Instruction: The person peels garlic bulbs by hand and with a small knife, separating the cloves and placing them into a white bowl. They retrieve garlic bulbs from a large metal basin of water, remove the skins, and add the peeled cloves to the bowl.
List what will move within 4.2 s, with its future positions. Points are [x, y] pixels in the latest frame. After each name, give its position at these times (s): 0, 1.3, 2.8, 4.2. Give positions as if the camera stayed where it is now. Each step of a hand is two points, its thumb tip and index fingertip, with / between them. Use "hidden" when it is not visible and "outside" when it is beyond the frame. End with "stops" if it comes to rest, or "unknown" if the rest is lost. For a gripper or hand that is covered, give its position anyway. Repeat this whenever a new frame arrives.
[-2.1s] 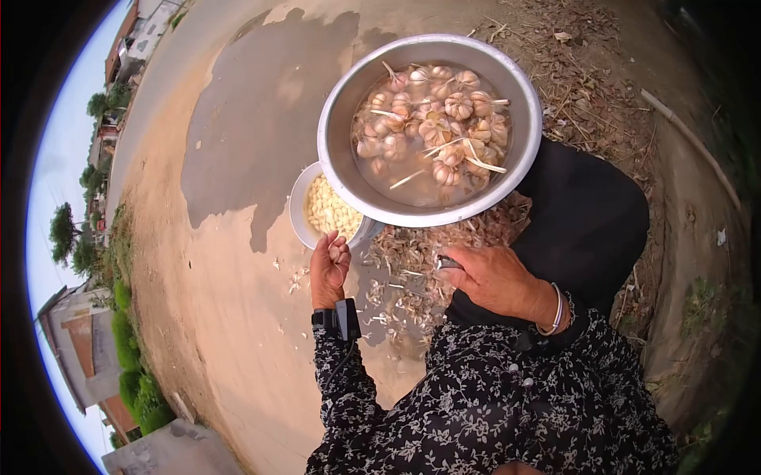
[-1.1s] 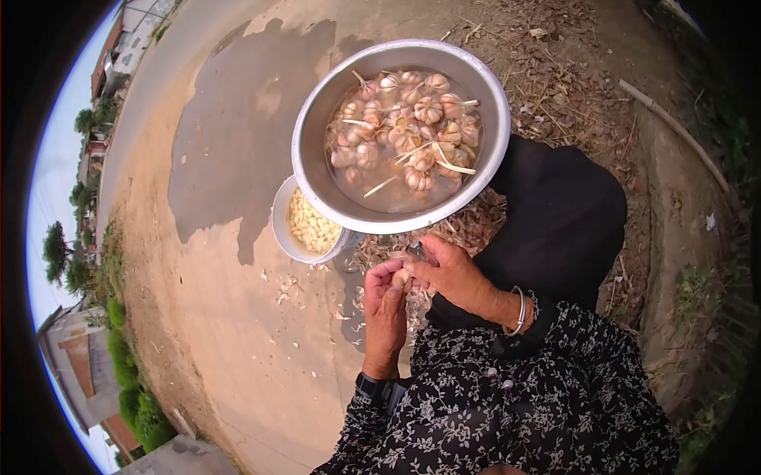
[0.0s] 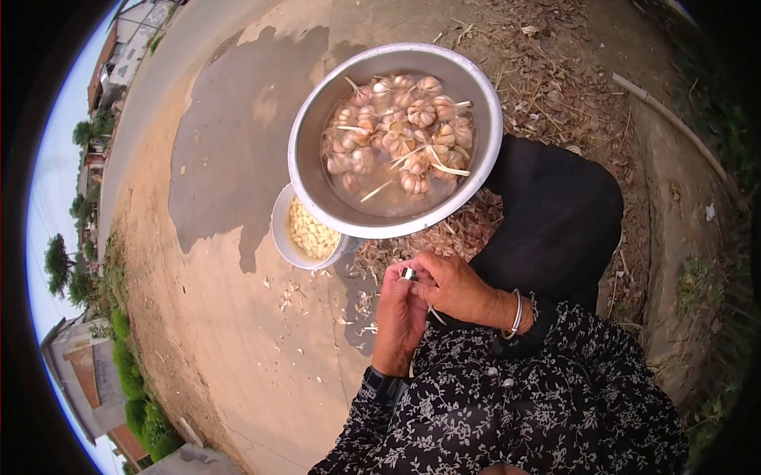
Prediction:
small metal peeling knife: [410, 274] [433, 252] [434, 241] [415, 279]
small bunch of garlic cloves: [411, 283] [415, 278] [413, 277] [391, 275]
left hand: [412, 277]/[414, 260] [399, 266]/[409, 261] [414, 268]/[409, 260] [385, 276]/[394, 264]
right hand: [413, 287]/[418, 269] [423, 269]/[422, 264] [415, 251]/[428, 255] [420, 282]/[432, 285]

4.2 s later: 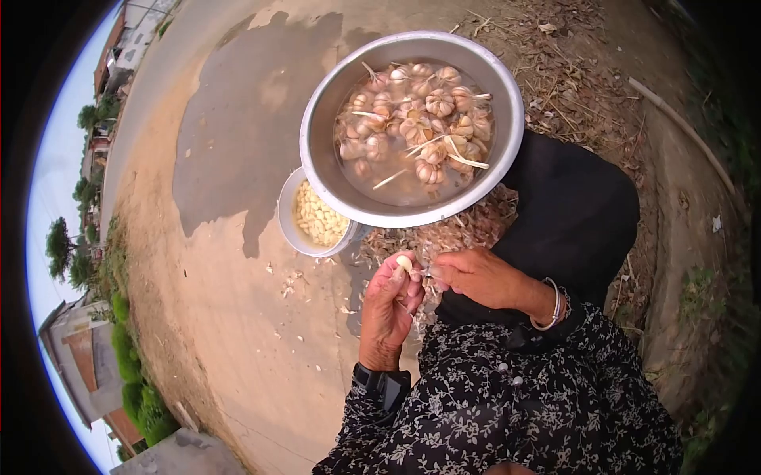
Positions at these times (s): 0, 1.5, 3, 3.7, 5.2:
small metal peeling knife: [429, 272] [425, 246] [424, 271] [421, 288] [412, 271]
left hand: [400, 267]/[408, 255] [395, 258]/[393, 248] [407, 259]/[413, 259] [390, 262]/[398, 252] [389, 258]/[398, 250]
right hand: [435, 274]/[447, 278] [424, 262]/[434, 251] [431, 270]/[442, 272] [432, 290]/[438, 291] [425, 281]/[431, 269]

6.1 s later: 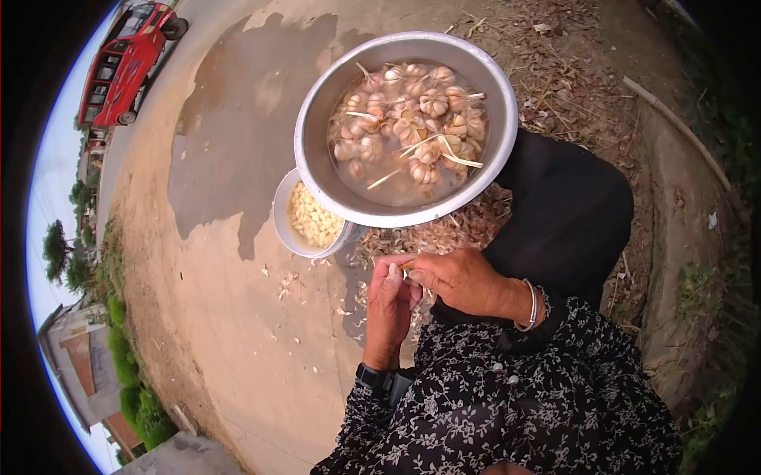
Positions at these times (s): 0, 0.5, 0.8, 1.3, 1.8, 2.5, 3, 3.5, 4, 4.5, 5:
small metal peeling knife: [407, 274] [414, 274] [421, 270] [418, 264] [423, 258] [407, 256] [434, 222] [435, 231] [490, 196] [474, 141] [471, 146]
small bunch of garlic cloves: [402, 273] [405, 266] [380, 263] [392, 270] [401, 275] [382, 280] [325, 252] [314, 271] hidden hidden hidden
garlic bulb with long stem: [428, 152] [428, 152] [428, 152] [428, 152] [428, 152] [428, 152] [428, 152] [428, 152] [428, 152] [432, 171] [423, 188]
left hand: [393, 264]/[408, 257] [394, 256]/[404, 260] [366, 253]/[376, 256] [374, 261]/[390, 264] [397, 265]/[409, 256] [377, 281]/[384, 250] [325, 250]/[300, 208] [318, 275]/[313, 273] [429, 166]/[423, 140] [434, 170]/[434, 154] [371, 172]/[395, 162]
right hand: [415, 278]/[416, 269] [424, 275]/[434, 278] [428, 273]/[438, 271] [418, 275]/[433, 265] [430, 269]/[443, 264] [407, 276]/[411, 253] [422, 245]/[421, 244] [425, 248]/[429, 246] [478, 211]/[481, 214] [475, 136]/[464, 161] [449, 132]/[448, 149]

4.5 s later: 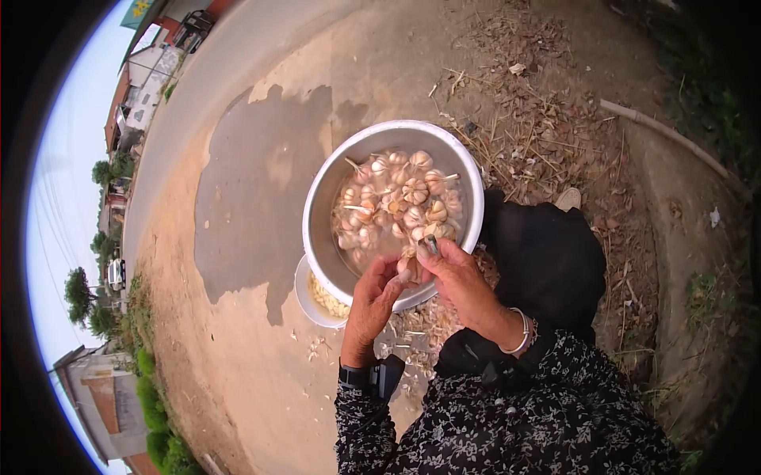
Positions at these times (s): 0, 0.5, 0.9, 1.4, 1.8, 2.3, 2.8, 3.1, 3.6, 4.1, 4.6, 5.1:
small metal peeling knife: [430, 247] [432, 248] [386, 287] [422, 271] [415, 291] [407, 322] [407, 342] [407, 340] [406, 344] [403, 347] [400, 342] [416, 334]
single garlic clove: hidden [372, 283] [386, 298] [391, 312] [393, 315] [392, 331] [397, 347] [396, 346] [397, 348] [394, 350] [395, 342] [390, 333]
left hand: [404, 272]/[407, 255] [360, 276]/[378, 264] [372, 284]/[376, 280] [379, 304]/[390, 291] [400, 317]/[391, 308] [389, 332]/[390, 325] [394, 350]/[398, 340] [392, 350]/[398, 340] [393, 350]/[397, 342] [390, 356]/[393, 349] [394, 343]/[400, 334] [378, 334]/[386, 327]
right hand: [429, 246]/[426, 263] [413, 240]/[415, 253] [382, 310]/[386, 278] [410, 282]/[405, 287] [403, 303]/[406, 302] [405, 333]/[416, 319] [411, 348]/[425, 341] [412, 348]/[427, 340] [411, 348]/[423, 343] [410, 353]/[420, 347] [406, 345]/[414, 343] [420, 337]/[434, 340]

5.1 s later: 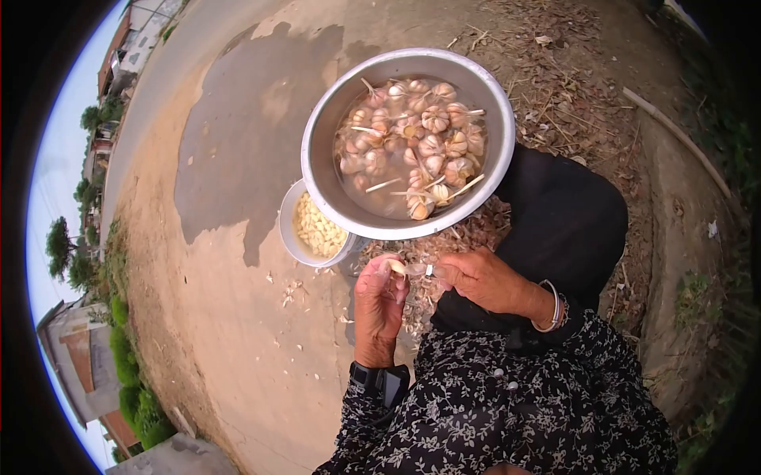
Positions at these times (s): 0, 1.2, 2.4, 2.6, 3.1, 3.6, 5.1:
small metal peeling knife: [430, 270] [422, 282] [431, 285] [431, 277] [414, 262] [422, 270] [423, 276]
single garlic clove: [397, 267] [408, 276] [299, 240] hidden hidden hidden hidden
pair of garlic cloves: hidden hidden hidden [330, 258] [406, 277] [415, 295] [395, 290]
left hand: [383, 266]/[393, 259] [394, 276]/[401, 266] [298, 241]/[304, 237] [328, 254]/[334, 245] [415, 282]/[401, 265] [413, 306]/[409, 285] [405, 288]/[401, 275]
right hand: [437, 272]/[449, 280] [431, 283]/[439, 285] [432, 293]/[448, 283] [429, 290]/[442, 275] [405, 280]/[422, 261] [422, 297]/[433, 284] [428, 291]/[437, 271]

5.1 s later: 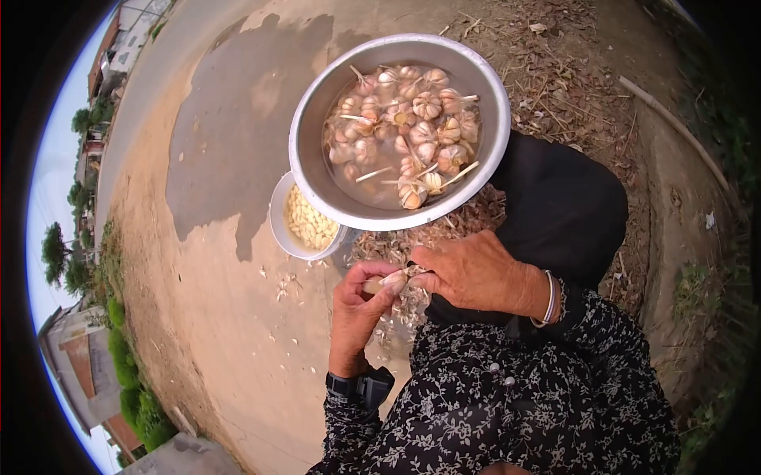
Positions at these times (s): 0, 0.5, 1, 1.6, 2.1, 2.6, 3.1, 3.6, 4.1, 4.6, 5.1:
small metal peeling knife: [416, 268] [413, 281] [414, 280] [425, 278] [408, 270] [425, 281] [410, 277] [410, 290] [414, 285] [418, 272] [414, 261]
left hand: [397, 281]/[393, 267] [402, 292]/[398, 285] [392, 286]/[400, 275] [375, 267]/[395, 263] [398, 285]/[399, 261] [395, 291]/[399, 277] [402, 287]/[391, 270] [389, 288]/[394, 277] [398, 279]/[403, 270] [356, 263]/[377, 253] [362, 270]/[382, 273]
right hand: [421, 284]/[430, 262] [422, 296]/[430, 281] [420, 298]/[430, 289] [429, 284]/[441, 280] [418, 288]/[429, 273] [434, 291]/[445, 281] [418, 290]/[431, 276] [418, 293]/[419, 288] [422, 292]/[430, 284] [426, 289]/[440, 280] [415, 274]/[426, 262]

